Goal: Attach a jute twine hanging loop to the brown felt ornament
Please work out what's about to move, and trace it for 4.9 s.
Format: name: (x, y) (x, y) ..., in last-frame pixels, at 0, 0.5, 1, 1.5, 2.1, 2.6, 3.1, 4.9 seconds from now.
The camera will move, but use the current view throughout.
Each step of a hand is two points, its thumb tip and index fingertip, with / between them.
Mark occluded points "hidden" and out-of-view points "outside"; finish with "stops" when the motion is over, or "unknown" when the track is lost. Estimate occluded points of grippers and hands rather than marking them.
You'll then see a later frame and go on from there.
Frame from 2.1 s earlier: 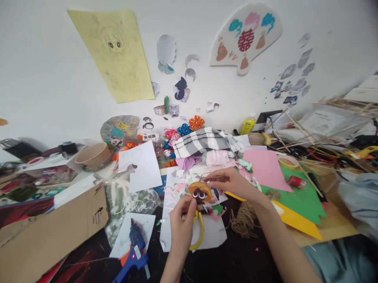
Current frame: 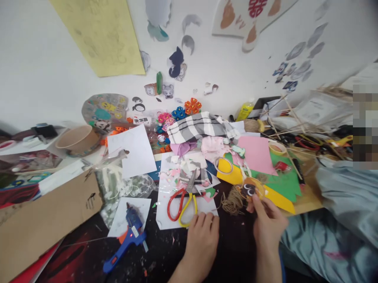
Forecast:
brown felt ornament with orange hat and big eyes: (252, 189) (251, 192) (246, 196) (246, 193) (201, 148) (185, 180) (184, 198) (184, 198)
short piece of jute twine: hidden hidden hidden (211, 197) (187, 186) (188, 204) (189, 220) (206, 232)
left hand: (214, 223)/(218, 219) (218, 280)/(221, 278) (219, 208)/(218, 205) (208, 199)/(209, 200) (184, 174)/(185, 177) (168, 198)/(170, 198) (185, 223)/(188, 224) (164, 254)/(168, 249)
right hand: (252, 196)/(254, 197) (251, 198)/(254, 198) (245, 203)/(246, 202) (248, 200)/(250, 199) (205, 150)/(203, 156) (187, 180)/(188, 184) (194, 217)/(187, 207) (213, 238)/(211, 240)

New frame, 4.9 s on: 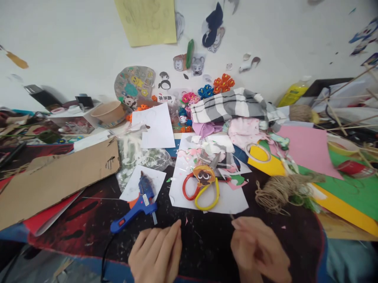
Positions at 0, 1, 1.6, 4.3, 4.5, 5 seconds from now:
short piece of jute twine: (233, 218) (213, 226) (203, 227) hidden (217, 213) (221, 204)
left hand: (175, 230)/(181, 225) (161, 176)/(159, 178) (183, 166)/(180, 168) (170, 147)/(171, 149) (171, 147)/(172, 148) (174, 158)/(177, 160)
right hand: (245, 228)/(241, 229) (222, 231)/(216, 232) (218, 238)/(208, 230) unknown

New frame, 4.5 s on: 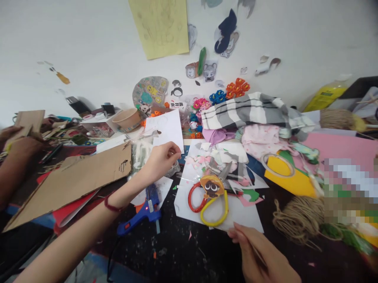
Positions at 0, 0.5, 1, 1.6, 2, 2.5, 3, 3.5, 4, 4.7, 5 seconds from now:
short piece of jute twine: (224, 230) (228, 221) (226, 222) (222, 191) (220, 196) (218, 193) (216, 193) (217, 194) (217, 194) (216, 194) hidden
left hand: (178, 154)/(179, 154) (181, 164)/(184, 166) (177, 162)/(180, 165) (201, 187)/(199, 190) (209, 189)/(210, 190) (203, 189)/(209, 187) (208, 192)/(213, 191) (207, 194)/(214, 192) stops
right hand: (239, 232)/(234, 229) (236, 225)/(233, 221) (233, 223)/(229, 220) (230, 190)/(228, 187) (227, 193)/(226, 194) (227, 197)/(223, 195) (225, 198)/(222, 195) (225, 198)/(221, 195) (226, 198)/(221, 194) (225, 199)/(219, 195) (222, 200)/(219, 195)

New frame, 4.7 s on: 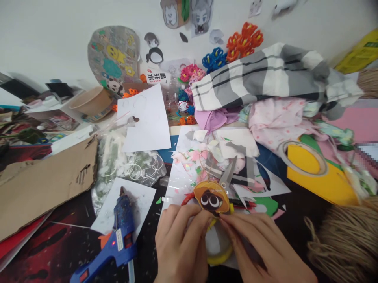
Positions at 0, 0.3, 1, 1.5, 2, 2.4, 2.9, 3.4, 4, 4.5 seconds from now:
brown felt ornament with orange hat and big eyes: (211, 199) (211, 199) (211, 200) (211, 199) (210, 199) (209, 198) (205, 197) stops
left hand: (201, 218)/(211, 217) (200, 219)/(212, 218) (202, 220)/(214, 219) (205, 221)/(216, 219) (202, 220)/(214, 218) (202, 223)/(213, 214) (206, 217)/(216, 222) (203, 214)/(210, 220) (205, 212)/(212, 221) (206, 212)/(212, 214)
right hand: (230, 223)/(222, 220) (226, 226)/(221, 222) (228, 227)/(220, 226) (227, 230)/(217, 221) (226, 225)/(219, 219) (228, 226)/(221, 219) (226, 228)/(218, 222) (228, 220)/(220, 216) (227, 219)/(219, 215) (231, 211)/(226, 197)

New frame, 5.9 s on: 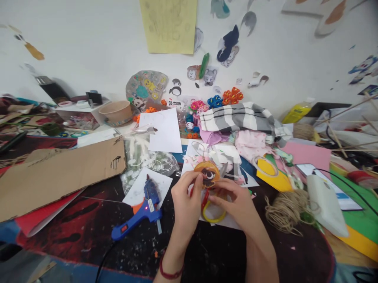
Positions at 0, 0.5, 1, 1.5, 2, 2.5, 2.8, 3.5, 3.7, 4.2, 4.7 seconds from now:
brown felt ornament with orange hat and big eyes: (207, 175) (198, 173) (203, 162) (211, 141) (209, 153) (211, 153) (214, 150) (215, 151) stops
left hand: (201, 176)/(207, 180) (192, 174)/(197, 177) (195, 161)/(202, 165) (204, 144)/(210, 149) (203, 155)/(209, 158) (203, 155)/(209, 157) (203, 162)/(207, 164) (210, 168)/(215, 166) (210, 168)/(214, 166) (211, 168)/(216, 164) (211, 169)/(217, 163)
right hand: (208, 195)/(209, 186) (201, 198)/(203, 200) (226, 170)/(225, 168) (218, 158)/(227, 152) (213, 167)/(211, 166) (215, 166)/(216, 168) (216, 164)/(217, 166) stops

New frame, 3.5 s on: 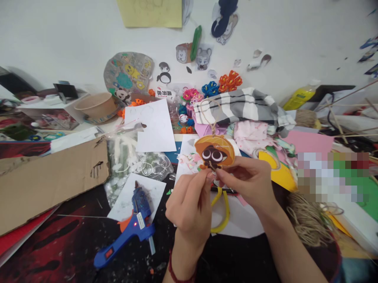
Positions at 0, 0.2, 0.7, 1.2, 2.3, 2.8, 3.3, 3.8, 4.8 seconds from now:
left hand: (209, 177)/(214, 176) (208, 178)/(214, 176) (210, 177)/(217, 174) (210, 179)/(217, 173) (214, 182)/(219, 180) stops

